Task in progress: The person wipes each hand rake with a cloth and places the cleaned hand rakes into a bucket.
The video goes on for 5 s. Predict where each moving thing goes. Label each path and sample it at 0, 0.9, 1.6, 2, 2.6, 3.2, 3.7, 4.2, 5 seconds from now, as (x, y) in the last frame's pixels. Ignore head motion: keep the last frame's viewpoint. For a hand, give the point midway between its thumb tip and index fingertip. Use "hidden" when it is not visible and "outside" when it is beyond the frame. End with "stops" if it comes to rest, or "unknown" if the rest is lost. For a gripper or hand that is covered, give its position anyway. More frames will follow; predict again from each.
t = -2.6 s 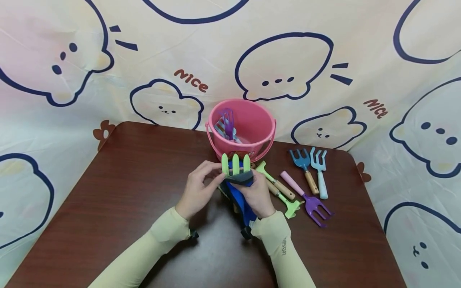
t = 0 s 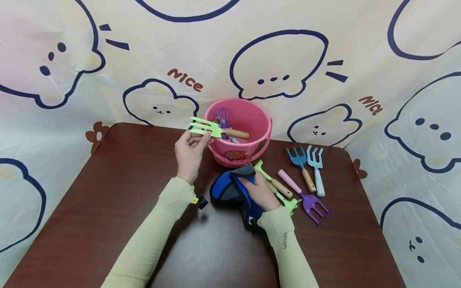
gray and blue cloth: (233, 189) (238, 188) (195, 170) (192, 171) (195, 170) (202, 169) (218, 164) (228, 182) (237, 182)
green rake with wooden handle: (284, 200) (284, 200) (273, 189) (275, 192) (279, 190) (272, 177) (255, 180) (256, 178) (259, 184)
left hand: (203, 132) (224, 173) (176, 146) (171, 149) (180, 146) (190, 143) (216, 162) (232, 186) (240, 190)
right hand: (232, 170) (227, 173) (259, 179) (256, 186) (272, 167) (283, 160) (271, 170) (262, 173) (261, 178)

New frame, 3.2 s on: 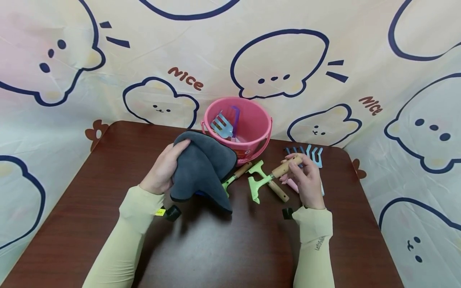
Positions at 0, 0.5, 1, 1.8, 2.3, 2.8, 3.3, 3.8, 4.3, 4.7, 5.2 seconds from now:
gray and blue cloth: (202, 168) (218, 163) (228, 182) (237, 181) (237, 181) (237, 181) (230, 187) (226, 199) (231, 200) (230, 186) (242, 198)
green rake with wooden handle: (272, 176) (255, 179) (256, 177) (259, 183) (260, 183) (257, 185) (257, 187) (256, 187) (263, 183) (274, 170) (258, 176)
left hand: (190, 142) (217, 161) (232, 185) (240, 189) (237, 189) (234, 181) (229, 174) (217, 176) (220, 171) (214, 161) (229, 169)
right hand: (283, 160) (271, 169) (262, 172) (261, 178) (268, 178) (270, 179) (271, 179) (266, 176) (270, 172) (278, 165) (264, 168)

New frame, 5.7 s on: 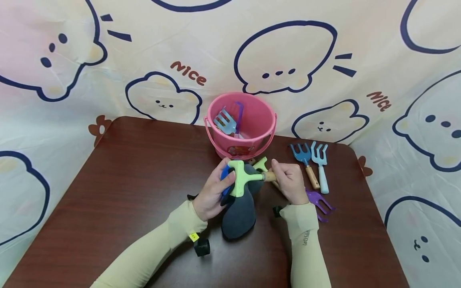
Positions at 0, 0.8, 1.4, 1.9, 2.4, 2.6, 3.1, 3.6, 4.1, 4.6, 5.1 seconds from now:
gray and blue cloth: (239, 204) (242, 179) (230, 183) (227, 184) (228, 178) (228, 175) (223, 172) (227, 176) (234, 174) (230, 178) (220, 183)
green rake with wooden handle: (261, 177) (274, 159) (255, 164) (247, 169) (248, 163) (246, 162) (231, 170) (239, 169) (244, 170) stops
left hand: (231, 169) (223, 158) (223, 155) (219, 153) unknown
right hand: (267, 170) (281, 159) (260, 165) (248, 175) (244, 171) (241, 170) (226, 182) (247, 169) (256, 166) (247, 164) (251, 163)

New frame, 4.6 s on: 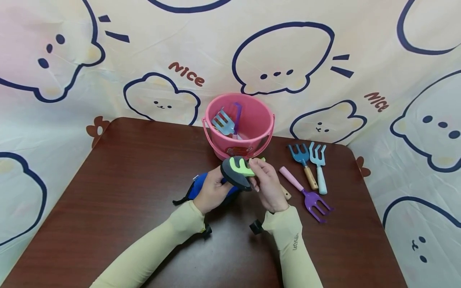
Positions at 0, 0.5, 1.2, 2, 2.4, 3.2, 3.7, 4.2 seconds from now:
gray and blue cloth: (228, 179) (218, 183) (219, 183) (218, 184) (220, 184) (228, 189) (228, 189) (223, 191)
green rake with wooden handle: (240, 171) (242, 172) (244, 171) (248, 170) (254, 170) (278, 167) (278, 156) (255, 122)
left hand: (236, 171) (238, 176) (238, 177) (241, 176) (240, 179) (235, 187) (237, 187) (232, 186)
right hand: (245, 165) (249, 164) (253, 163) (260, 161) (275, 159) (302, 156) (298, 156) (258, 124)

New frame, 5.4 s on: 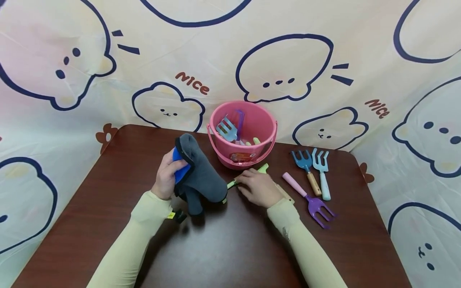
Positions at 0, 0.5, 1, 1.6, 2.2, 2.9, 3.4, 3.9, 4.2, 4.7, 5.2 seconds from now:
gray and blue cloth: (198, 174) (193, 170) (180, 156) (217, 179) (216, 188) (216, 171) (216, 181) (215, 183) (217, 178) (219, 185) (222, 184)
green rake with wooden handle: (236, 182) (234, 186) (246, 180) (244, 171) (238, 176) (246, 174) (237, 179) (249, 174) (249, 175) (241, 181) (246, 176)
left hand: (183, 157) (178, 149) (161, 141) (211, 157) (210, 166) (216, 165) (213, 167) (213, 170) (217, 166) (218, 173) (220, 175)
right hand: (232, 182) (231, 183) (245, 181) (237, 177) (231, 181) (241, 178) (231, 184) (243, 179) (244, 180) (238, 185) (244, 180)

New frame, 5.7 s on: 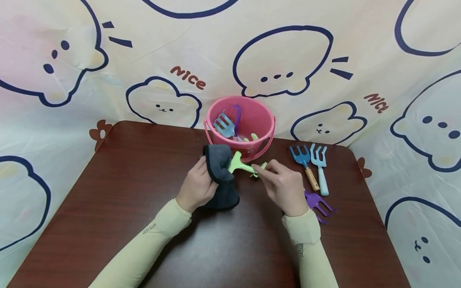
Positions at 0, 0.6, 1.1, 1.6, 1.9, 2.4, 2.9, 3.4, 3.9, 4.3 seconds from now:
gray and blue cloth: (221, 177) (216, 187) (219, 192) (224, 192) (222, 188) (224, 197) (225, 192) (226, 205) stops
green rake with wooden handle: (253, 170) (233, 180) (239, 174) (246, 164) (234, 166) (242, 194) (242, 175) (236, 179) (240, 178) (245, 178)
left hand: (219, 168) (215, 158) (218, 158) (207, 161) (205, 153) (226, 165) (220, 164) (233, 176) (235, 180) (237, 183)
right hand: (251, 171) (234, 180) (241, 176) (245, 167) (233, 174) (245, 173) (253, 167) (246, 176) (251, 171) (264, 168)

